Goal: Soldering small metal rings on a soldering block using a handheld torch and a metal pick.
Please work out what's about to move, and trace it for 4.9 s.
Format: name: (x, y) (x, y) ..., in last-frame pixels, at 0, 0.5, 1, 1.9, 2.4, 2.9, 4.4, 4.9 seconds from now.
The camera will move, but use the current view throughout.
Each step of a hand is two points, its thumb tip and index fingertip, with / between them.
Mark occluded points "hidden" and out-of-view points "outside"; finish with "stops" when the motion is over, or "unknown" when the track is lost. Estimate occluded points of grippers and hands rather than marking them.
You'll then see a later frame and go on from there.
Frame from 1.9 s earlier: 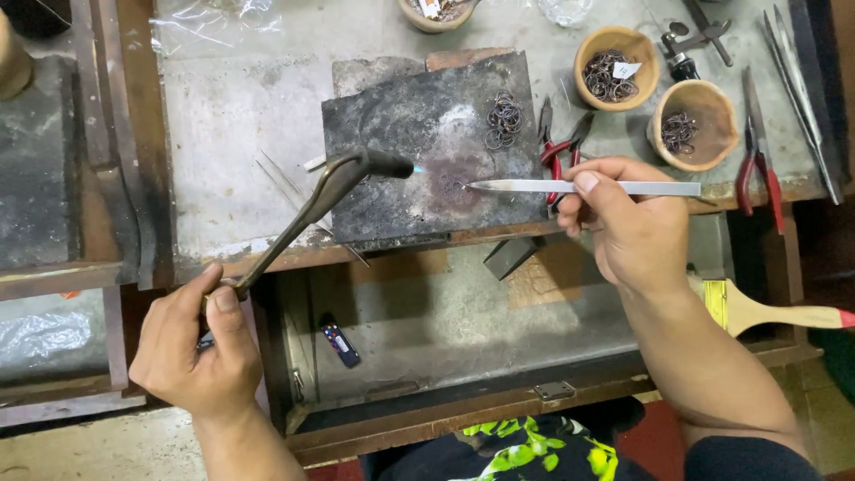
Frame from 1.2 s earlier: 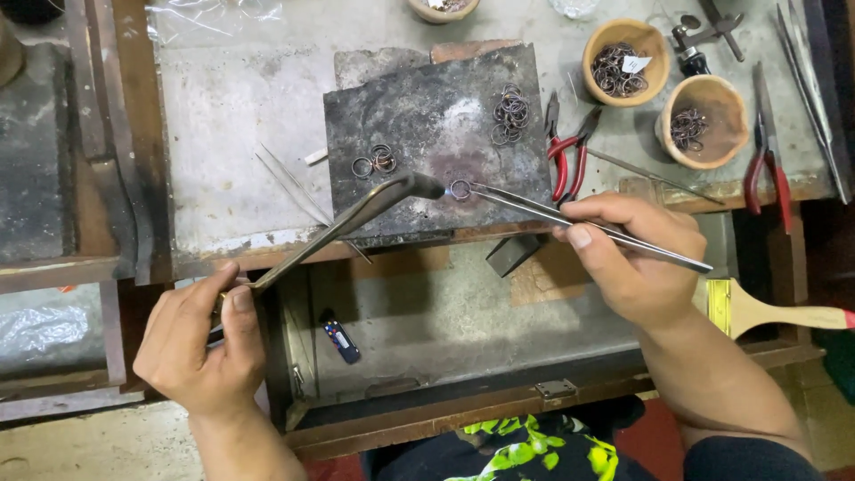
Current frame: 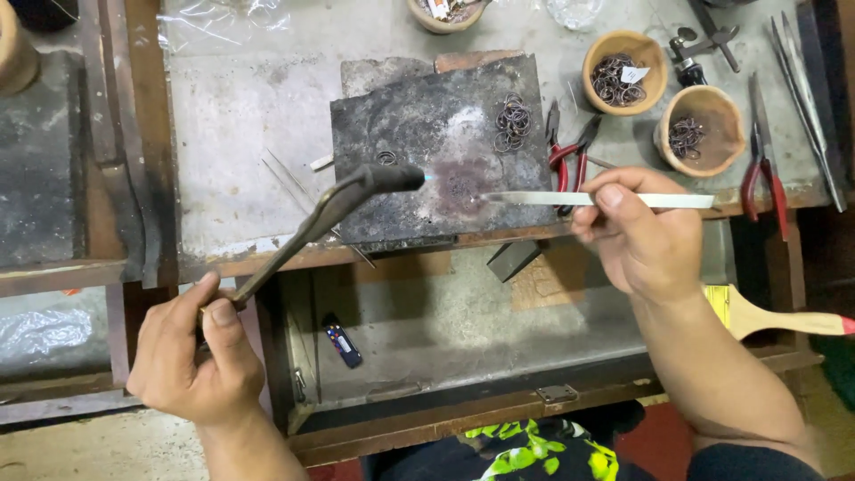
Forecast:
handheld gas torch: (318, 223) (347, 265) (347, 248) (349, 234) (352, 233) stops
long steel tweezers: (594, 199) (592, 217) (590, 219) (593, 225) stops
left hand: (212, 304)/(210, 278) (228, 313)/(229, 289) (237, 303)/(237, 283) (242, 294)/(239, 278) (252, 294)/(241, 280) (246, 293)/(242, 274) (253, 291)/(248, 273) (257, 290)/(249, 272)
right hand: (606, 190)/(591, 189) (602, 211)/(586, 207) (591, 220)/(583, 208) (596, 229)/(595, 217) (598, 229)/(597, 219) (598, 229)/(596, 217) (598, 227)/(601, 219) (599, 228)/(603, 218)

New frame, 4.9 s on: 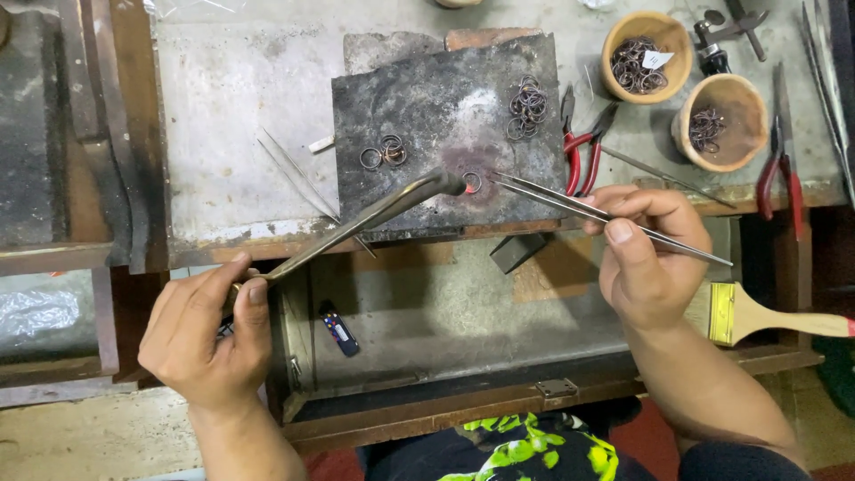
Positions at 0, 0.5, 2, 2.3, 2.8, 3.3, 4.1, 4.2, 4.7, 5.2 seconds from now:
handheld gas torch: (361, 223) (245, 186) (256, 191) (258, 190) (240, 185) (218, 178) (231, 177) (232, 177) (237, 178) (343, 210)
long steel tweezers: (611, 220) (604, 226) (641, 207) (657, 185) (678, 192) (695, 173) (522, 183) (528, 184) (526, 180) (641, 208)
small metal ring: (470, 182) (470, 182) (520, 176) (544, 104) hidden hidden hidden hidden hidden hidden
small metal ring: (393, 155) (393, 155) (393, 155) (393, 155) (393, 155) (393, 155) (393, 155) (393, 155) (393, 155) (485, 187)
left hand: (253, 281)/(245, 261) (172, 290)/(166, 266) (181, 285)/(176, 262) (180, 285)/(173, 263) (164, 287)/(161, 264) (147, 292)/(148, 268) (159, 285)/(156, 266) (161, 285)/(157, 266) (168, 284)/(161, 265) (238, 279)/(231, 262)
right hand: (616, 225)/(620, 214) (601, 226)/(604, 220) (655, 202)/(640, 196) (654, 183)/(652, 165) (681, 192)/(680, 175) (695, 158)/(691, 152) (507, 184)/(503, 166) (513, 181)/(505, 166) (509, 183)/(508, 166) (621, 200)/(614, 194)

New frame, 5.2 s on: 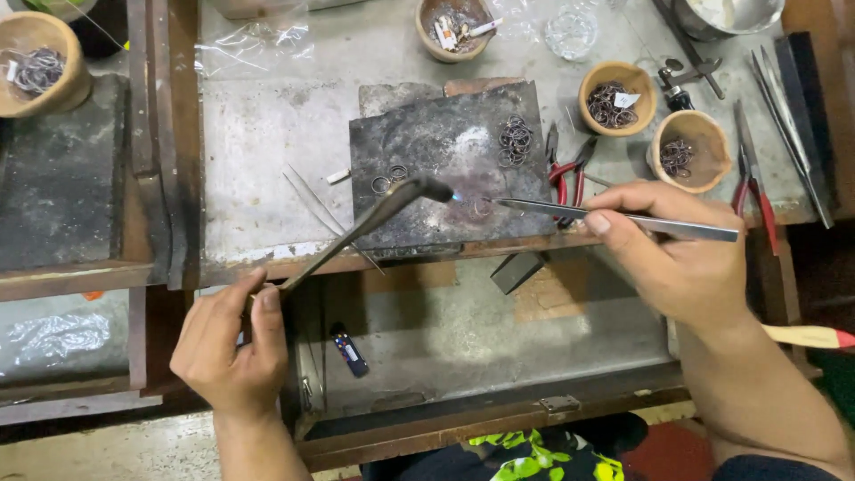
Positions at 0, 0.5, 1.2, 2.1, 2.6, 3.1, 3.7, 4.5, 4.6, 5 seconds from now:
handheld gas torch: (358, 230) (376, 225) (378, 232) (364, 227) (372, 230) (363, 233) stops
long steel tweezers: (615, 218) (608, 238) (583, 231) (585, 265) (584, 247) stops
left hand: (267, 289)/(260, 275) (289, 284)/(285, 271) (291, 286)/(287, 273) (277, 285)/(272, 276) (281, 288)/(278, 275) (269, 290)/(265, 277) (275, 289)/(267, 280) (269, 290)/(264, 274) stops
right hand: (597, 211)/(592, 207) (604, 234)/(601, 227) (583, 231)/(575, 224) (581, 265)/(587, 262) (585, 251)/(591, 246) stops

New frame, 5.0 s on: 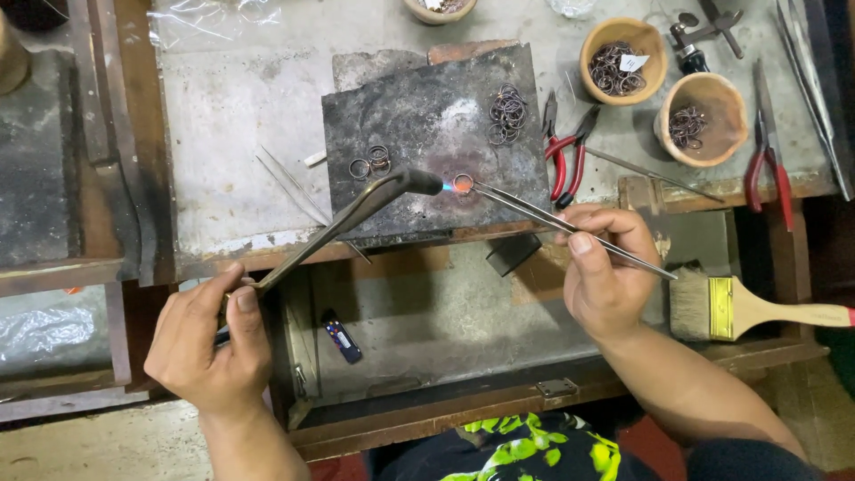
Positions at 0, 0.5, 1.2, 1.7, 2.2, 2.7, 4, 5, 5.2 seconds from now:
handheld gas torch: (341, 224) (340, 226) (342, 225) (341, 217) (334, 217) (335, 216) (338, 218) (358, 211) (367, 210)
left hand: (240, 290)/(237, 271) (235, 292)/(232, 273) (239, 291)/(237, 274) (241, 285)/(239, 269) (234, 289)/(231, 270) (235, 286)/(233, 270) (237, 286)/(234, 270) (261, 278)/(259, 263) (274, 275)/(270, 261)

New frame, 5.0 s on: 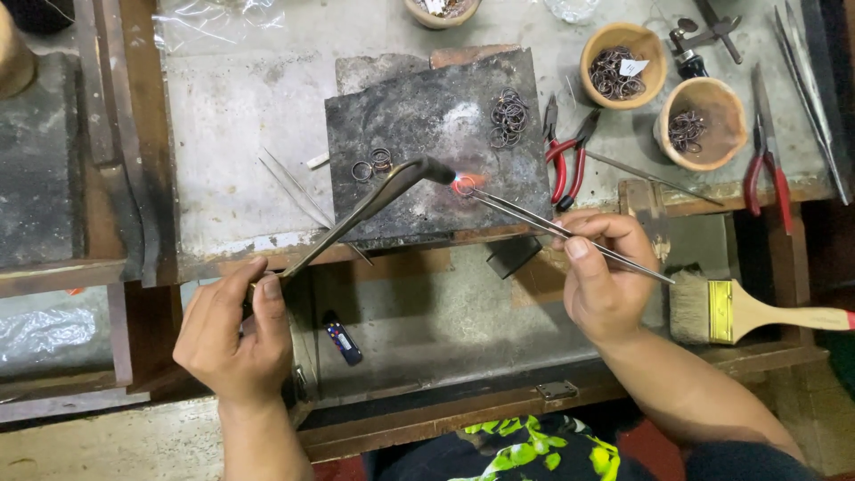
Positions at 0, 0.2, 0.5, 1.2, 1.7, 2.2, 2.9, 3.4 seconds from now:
handheld gas torch: (361, 214) (370, 213) (367, 211) (364, 223) (355, 224) (364, 209) (323, 203) (342, 218)
long steel tweezers: (573, 237) (573, 237) (574, 236) (575, 237) (574, 236) (578, 237) (598, 239) (588, 238)
left hand: (264, 280)/(261, 265) (277, 277)/(272, 263) (273, 276)/(272, 262) (265, 280)/(264, 267) (255, 284)/(254, 271) (270, 277)/(269, 263) (234, 279)/(236, 266) (248, 284)/(249, 268)

